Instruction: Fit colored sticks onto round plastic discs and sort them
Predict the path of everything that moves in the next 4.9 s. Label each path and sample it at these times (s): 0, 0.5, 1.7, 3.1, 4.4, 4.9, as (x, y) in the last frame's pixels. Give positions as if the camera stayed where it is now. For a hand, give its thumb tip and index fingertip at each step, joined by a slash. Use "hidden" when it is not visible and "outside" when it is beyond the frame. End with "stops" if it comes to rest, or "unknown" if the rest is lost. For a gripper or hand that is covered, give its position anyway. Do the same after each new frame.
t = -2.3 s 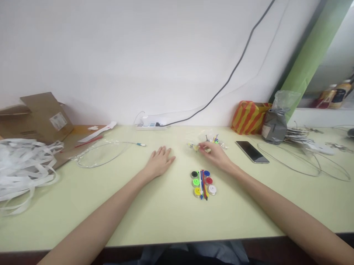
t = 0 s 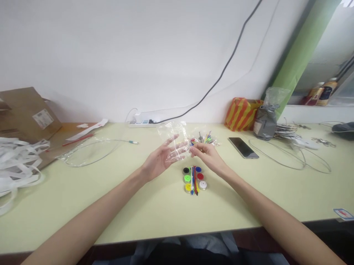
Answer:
clear plastic bag: (174, 141) (187, 138) (189, 134) (180, 147) (159, 143) (159, 143)
left hand: (172, 145)/(179, 134) (182, 154)/(183, 148) (174, 146)/(177, 152) (172, 144)/(172, 148) (161, 152)/(162, 145) (177, 152)/(179, 138)
right hand: (190, 148)/(193, 157) (197, 145)/(196, 149) (198, 143)/(200, 146) (192, 154)/(192, 146) (198, 147)/(198, 148) (205, 147)/(202, 146)

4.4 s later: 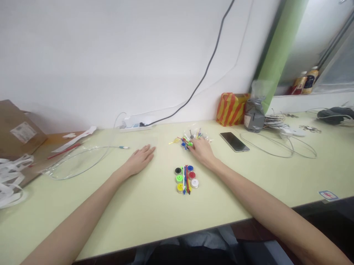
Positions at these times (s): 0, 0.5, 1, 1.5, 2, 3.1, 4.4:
black arrow stick: hidden (193, 140) (178, 158) (179, 154) (183, 152) (197, 158) (211, 168)
black round disc: hidden (193, 144) (178, 159) (178, 161) (174, 160) (200, 167) (198, 167)
left hand: (153, 155)/(155, 148) (167, 154)/(169, 139) (177, 163)/(178, 157) (179, 165)/(179, 165) (180, 165)/(174, 159) (168, 158)/(174, 148) (168, 158)/(174, 148)
right hand: (190, 146)/(190, 147) (196, 146)/(193, 145) (178, 160)/(180, 160) (180, 159)/(182, 161) (175, 158)/(179, 159) (201, 168)/(202, 168) (208, 166)/(216, 169)

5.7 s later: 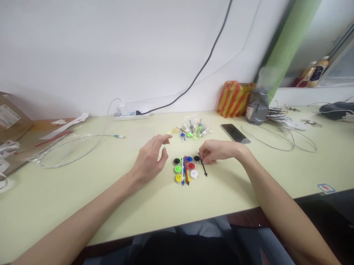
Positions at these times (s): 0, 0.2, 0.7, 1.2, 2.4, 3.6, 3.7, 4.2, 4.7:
blue arrow stick: (183, 135) (183, 135) (183, 135) (183, 135) (168, 133) (180, 145) (184, 144) (213, 165) (210, 166)
blue round disc: (183, 135) (183, 135) (183, 135) (183, 135) (168, 136) (176, 156) stops
left hand: (165, 149)/(173, 138) (165, 149)/(173, 138) (165, 150)/(171, 135) (165, 150)/(171, 135) (168, 143)/(167, 134) (177, 159)/(177, 159) (176, 160)/(175, 160) (175, 158)/(173, 157) (175, 158)/(173, 157)
right hand: (207, 164)/(207, 164) (203, 163)/(208, 163) (203, 166)/(207, 163) (204, 164)/(207, 161) (180, 137)/(174, 145) (178, 148)/(183, 152) (181, 145)/(187, 147) (208, 158)/(215, 161) (214, 165)/(213, 164)

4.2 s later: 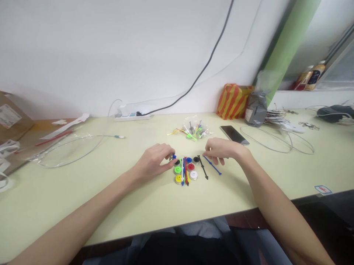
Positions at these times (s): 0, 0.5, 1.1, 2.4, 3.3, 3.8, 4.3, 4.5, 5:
blue arrow stick: (213, 166) (210, 167) (207, 166) (207, 171) stops
blue round disc: (174, 157) (174, 157) (174, 157) (181, 153) (200, 168) stops
left hand: (175, 158)/(173, 158) (175, 159)/(174, 158) (175, 159)/(174, 158) (182, 166)/(178, 151) (172, 154)/(178, 150) (172, 154)/(178, 150) (172, 154)/(177, 152) (172, 154)/(177, 152) (161, 149)/(168, 147)
right hand: (208, 159)/(215, 162) (213, 166)/(213, 165) (209, 166)/(213, 165) (183, 155)/(182, 154) (202, 170)/(202, 170) (200, 168)/(201, 166) (198, 168)/(203, 163) (198, 162)/(202, 160) (192, 138)/(185, 137)

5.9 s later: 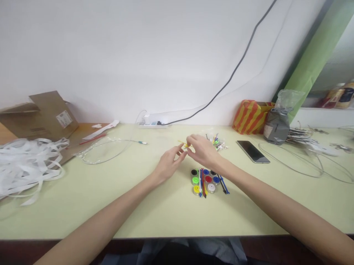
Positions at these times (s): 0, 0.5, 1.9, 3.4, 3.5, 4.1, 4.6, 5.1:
yellow arrow stick: (185, 145) (195, 155) (229, 172) (227, 178) stops
yellow round disc: (186, 146) (194, 156) (192, 163) (192, 165) (193, 165) (197, 166) (203, 162) (223, 186)
left hand: (186, 153)/(188, 148) (194, 160)/(196, 154) (191, 165)/(190, 166) (191, 167)/(192, 168) (192, 167)/(192, 168) (196, 168)/(198, 164) (198, 168)/(194, 161) (190, 160)/(195, 155)
right hand: (190, 149)/(188, 148) (196, 159)/(196, 154) (225, 164)/(233, 167) (226, 177)/(231, 176) (226, 178)/(230, 176) (211, 158)/(215, 162) (206, 162)/(203, 163) (224, 189)/(224, 187)

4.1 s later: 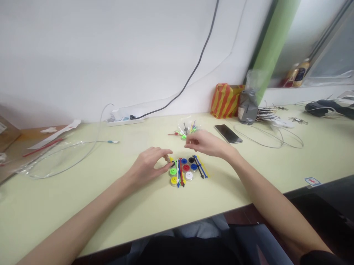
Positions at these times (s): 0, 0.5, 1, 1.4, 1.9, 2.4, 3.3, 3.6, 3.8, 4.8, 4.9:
yellow round disc: (170, 159) (175, 154) (199, 174) stops
green arrow stick: (183, 136) (183, 136) (183, 136) (183, 136) (183, 136) (183, 136) (177, 139) (161, 146) (161, 153) (194, 151) (200, 151)
green round disc: (184, 138) (184, 138) (184, 138) (184, 138) (184, 138) (184, 138) (176, 140) (165, 148) (166, 155) (161, 162) (163, 163)
left hand: (170, 162)/(173, 157) (171, 161)/(167, 154) (163, 154)/(168, 148) (164, 156)/(169, 148) (165, 156)/(171, 150) (160, 154)/(167, 153) (162, 152)/(165, 150) (168, 154)/(169, 144) (170, 157)/(168, 159) (164, 163)/(161, 166) (165, 164)/(160, 167)
right hand: (187, 148)/(191, 151) (178, 154)/(176, 155) (200, 176)/(201, 174) (197, 177)/(200, 174) (198, 177)/(200, 173) (192, 141)/(193, 142) (179, 143)/(177, 144) (169, 154)/(173, 150) (168, 155)/(170, 155) (186, 149)/(193, 150) (191, 147)/(199, 149)

